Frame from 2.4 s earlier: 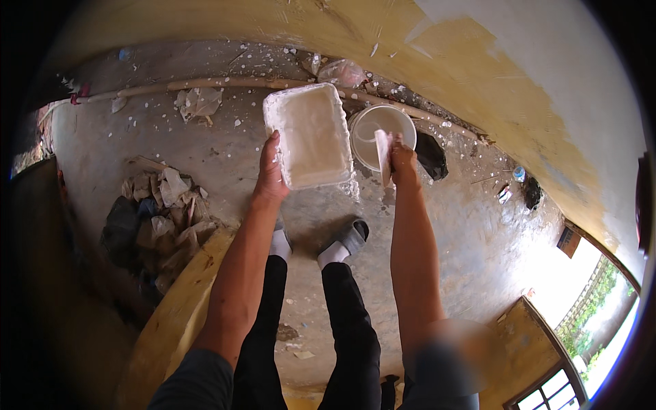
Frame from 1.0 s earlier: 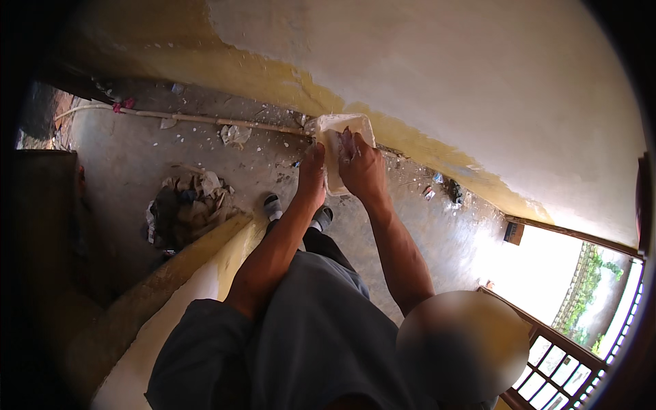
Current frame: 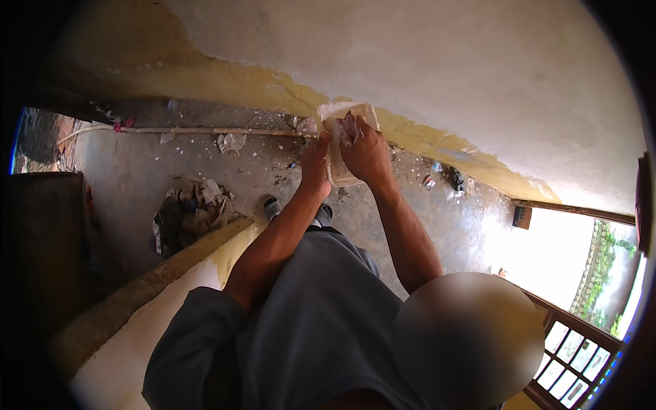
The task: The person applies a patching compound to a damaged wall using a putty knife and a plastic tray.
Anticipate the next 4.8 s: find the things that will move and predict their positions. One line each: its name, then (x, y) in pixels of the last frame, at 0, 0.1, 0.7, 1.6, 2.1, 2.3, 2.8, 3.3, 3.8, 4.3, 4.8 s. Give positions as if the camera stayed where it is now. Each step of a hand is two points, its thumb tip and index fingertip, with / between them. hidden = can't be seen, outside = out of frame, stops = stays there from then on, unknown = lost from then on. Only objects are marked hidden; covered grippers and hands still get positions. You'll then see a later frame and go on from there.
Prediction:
white rectangular plastic tray: (343, 142) (344, 140) (347, 137) (340, 146) (341, 153) (338, 154) (339, 156) (339, 158) (339, 153) (340, 151) (335, 149)
wide putty knife with red grip: (345, 132) (351, 129) (353, 131) (369, 139) (346, 146) (342, 146) (340, 150) (369, 143) (345, 140) stops
left hand: (321, 133)/(332, 130) (324, 131)/(333, 128) (325, 127)/(336, 125) (314, 134)/(328, 128) (318, 144)/(330, 139) (317, 145)/(328, 140) (318, 147)/(328, 142) (313, 149)/(324, 142) (320, 144)/(329, 138) (319, 140)/(329, 141) (311, 138)/(325, 136)
right hand: (345, 135)/(353, 124) (350, 134)/(359, 123) (356, 134)/(362, 121) (373, 130)/(377, 131) (345, 148)/(353, 133) (346, 146)/(354, 131) (343, 150)/(351, 136) (369, 138)/(377, 133) (345, 139)/(352, 133) stops

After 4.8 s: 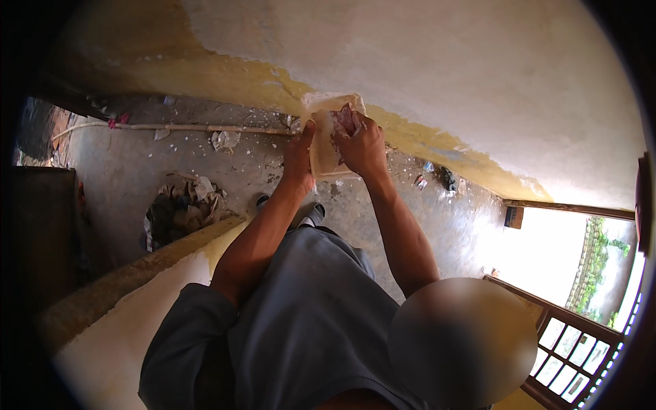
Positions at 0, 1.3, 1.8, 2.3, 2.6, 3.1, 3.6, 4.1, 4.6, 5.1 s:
wide putty knife with red grip: (339, 127) (353, 117) (346, 120) (343, 127) (352, 130) (355, 121) (342, 124) (357, 128) (361, 119) (363, 113)
left hand: (310, 123)/(323, 123) (320, 122)/(328, 122) (321, 122)/(331, 123) (317, 125)/(326, 127) (318, 126)/(328, 127) (320, 125)/(327, 126) (322, 127)/(327, 128) (321, 125)/(330, 126) (325, 122)/(334, 123) (319, 119)/(327, 119)
right hand: (341, 128)/(348, 122) (351, 117)/(359, 117) (344, 120)/(352, 116) (342, 131)/(351, 116) (355, 128)/(361, 119) (353, 122)/(360, 122) (341, 125)/(348, 119) (362, 127)/(368, 119) (364, 112)/(370, 111) (362, 110)/(367, 103)

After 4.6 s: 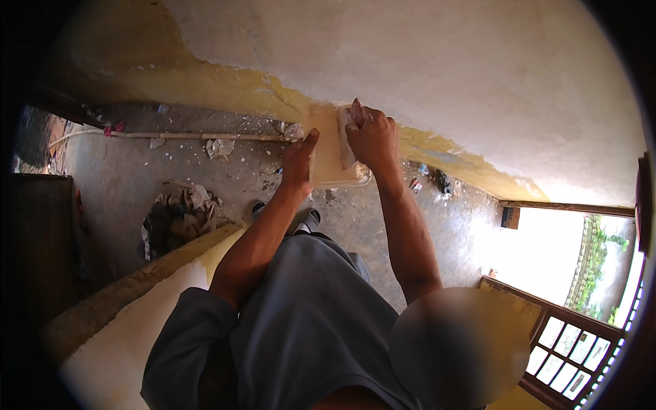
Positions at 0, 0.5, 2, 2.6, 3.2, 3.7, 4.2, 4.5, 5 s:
white rectangular plastic tray: (335, 145) (330, 143) (328, 142) (301, 102) (280, 101) (302, 105) (302, 100) (316, 96) (354, 101)
wide putty knife with red grip: (351, 128) (353, 122) (329, 126) (363, 101) (556, 2) (476, 23) (544, 55) (381, 32) (365, 90)
left hand: (315, 132)/(325, 132) (309, 130)/(317, 129) (306, 128)/(318, 127) (272, 88)/(290, 90) (254, 87)/(273, 86) (275, 92)/(292, 92) (280, 83)/(293, 82) (292, 80)/(306, 82) (338, 82)/(350, 92)
right hand: (353, 121)/(360, 120) (351, 120)/(357, 112) (331, 129)/(342, 117) (379, 109)/(375, 101) (573, 18)/(572, 19) (478, 23)/(473, 20) (542, 63)/(542, 65) (389, 41)/(397, 37) (363, 96)/(376, 89)

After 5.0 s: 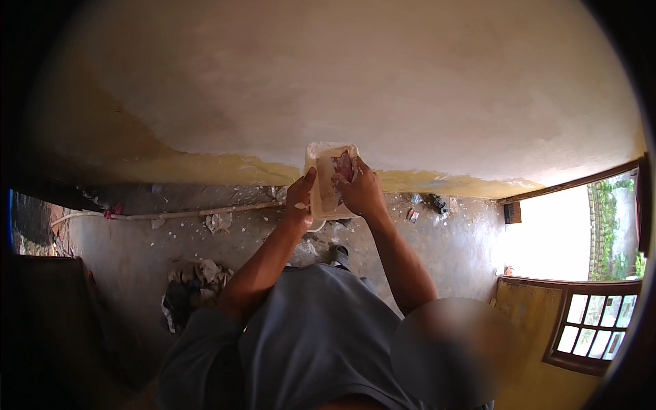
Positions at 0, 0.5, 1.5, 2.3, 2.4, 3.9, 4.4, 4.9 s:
white rectangular plastic tray: (331, 181) (330, 175) (224, 201) (227, 206) (224, 208) (272, 191) (250, 185) (234, 206)
wide putty knife with red grip: (338, 170) (355, 165) (354, 147) (348, 158) (339, 157) (274, 179) (366, 159) (382, 144)
left hand: (312, 169)/(326, 171) (305, 162)/(320, 162) (196, 199)/(211, 190) (196, 203)/(213, 194) (195, 204)/(213, 196) (243, 184)/(263, 182) (220, 182)/(236, 172) (211, 205)/(222, 194)
right hand: (338, 178)/(349, 164) (365, 167)/(365, 157) (353, 147)/(353, 147) (348, 161)/(349, 163) (340, 159)/(342, 159) (282, 184)/(286, 178) (368, 171)/(367, 171) (378, 145)/(379, 146)

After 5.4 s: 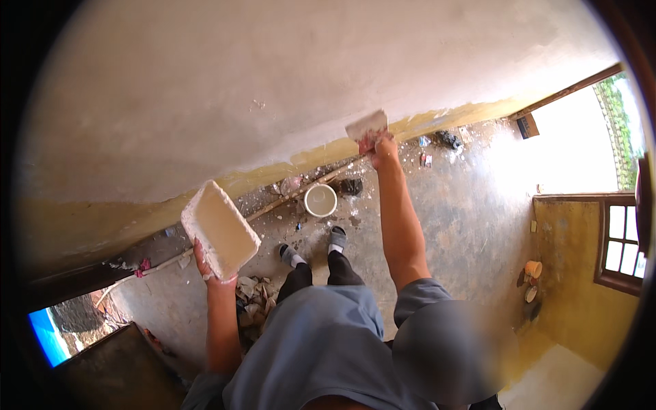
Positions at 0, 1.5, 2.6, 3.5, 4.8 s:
white rectangular plastic tray: (220, 231) (223, 234) (203, 250) (201, 257) hidden
wide putty knife with red grip: (368, 129) (320, 78) (278, 94) (337, 139) (406, 98)
left hand: (196, 240)/(206, 220) (197, 249)/(208, 227) (181, 264)/(191, 245) (180, 269)/(189, 250) unknown
right hand: (373, 130)/(376, 126) (323, 86)/(330, 83) (270, 120)/(281, 99) (320, 156)/(323, 141) (397, 110)/(405, 103)

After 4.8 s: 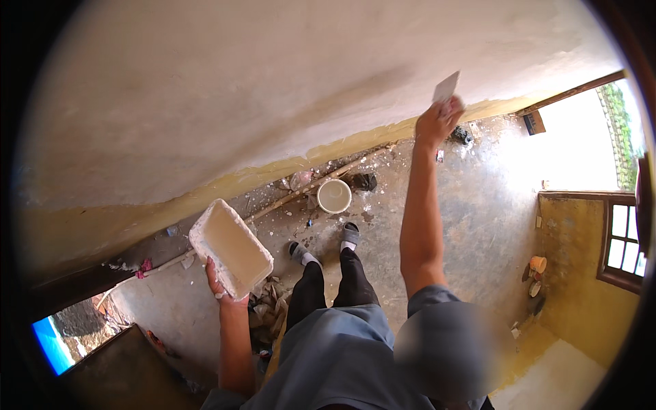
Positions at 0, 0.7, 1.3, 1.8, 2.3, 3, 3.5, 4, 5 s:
white rectangular plastic tray: hidden (231, 244) (259, 236) (279, 236) (334, 205) (317, 206) (239, 247) (235, 276) (238, 262)
wide putty knife with red grip: (447, 92) (362, 64) (412, 61) (328, 153) (331, 205) (349, 188) (325, 149) (321, 142) (329, 153)
right hand: (438, 103)/(446, 96) (351, 91)/(355, 75) (407, 79)/(412, 76) (344, 155)/(346, 146) (339, 205)/(340, 184) (365, 180)/(365, 171) (333, 154)/(332, 153) (322, 143)/(318, 139) (333, 161)/(332, 157)

